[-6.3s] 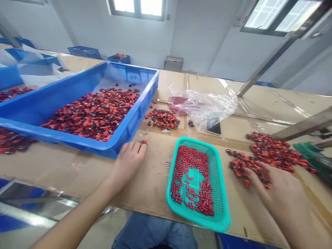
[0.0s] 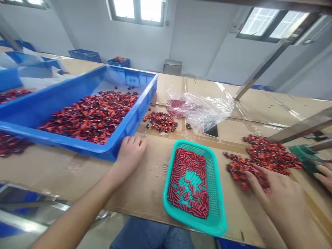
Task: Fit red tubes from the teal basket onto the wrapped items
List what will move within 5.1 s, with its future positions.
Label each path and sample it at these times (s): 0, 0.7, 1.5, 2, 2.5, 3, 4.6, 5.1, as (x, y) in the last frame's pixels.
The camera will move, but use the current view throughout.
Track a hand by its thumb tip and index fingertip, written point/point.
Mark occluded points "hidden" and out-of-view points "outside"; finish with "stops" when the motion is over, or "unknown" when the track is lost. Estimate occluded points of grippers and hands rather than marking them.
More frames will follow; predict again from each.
red and black wrapped item: (138, 148) (138, 148) (138, 148) (138, 148) (146, 152) (151, 154) (179, 223) (240, 171)
left hand: (149, 146)/(148, 144) (166, 187)/(161, 182) (162, 214)/(175, 204) (179, 233)/(194, 227) (133, 151)/(139, 152) (148, 156)/(151, 155) (179, 225)/(190, 223) (160, 212)/(159, 221)

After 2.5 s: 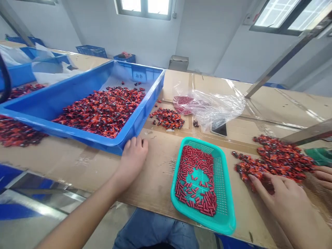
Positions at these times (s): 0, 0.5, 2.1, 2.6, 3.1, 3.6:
red and black wrapped item: (152, 146) (158, 150) (200, 224) (250, 170) hidden hidden
left hand: (140, 146)/(146, 147) (155, 151)/(157, 150) (191, 220)/(204, 218) (169, 206)/(169, 214) unknown
right hand: (252, 174)/(255, 174) (202, 190)/(201, 193) (205, 242)/(182, 227) (244, 173)/(241, 171) (264, 177)/(266, 169) (172, 141)/(169, 134)

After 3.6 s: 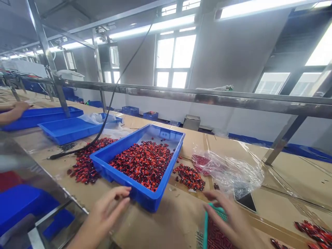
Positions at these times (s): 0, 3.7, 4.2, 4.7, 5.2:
handful of red and black wrapped items: hidden hidden (173, 146) (183, 188) (177, 191)

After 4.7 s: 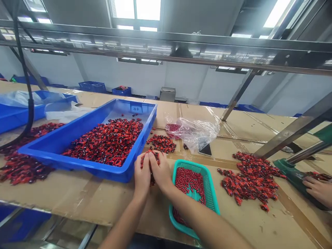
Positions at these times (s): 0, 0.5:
left hand: (148, 153)/(146, 151) (147, 161)/(145, 158)

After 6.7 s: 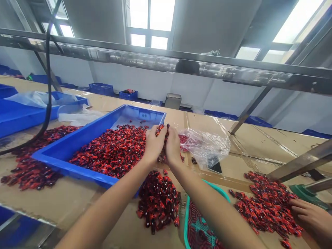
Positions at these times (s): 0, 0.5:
handful of red and black wrapped items: (163, 134) (166, 172)
right hand: (163, 126)/(164, 124) (172, 164)/(167, 163)

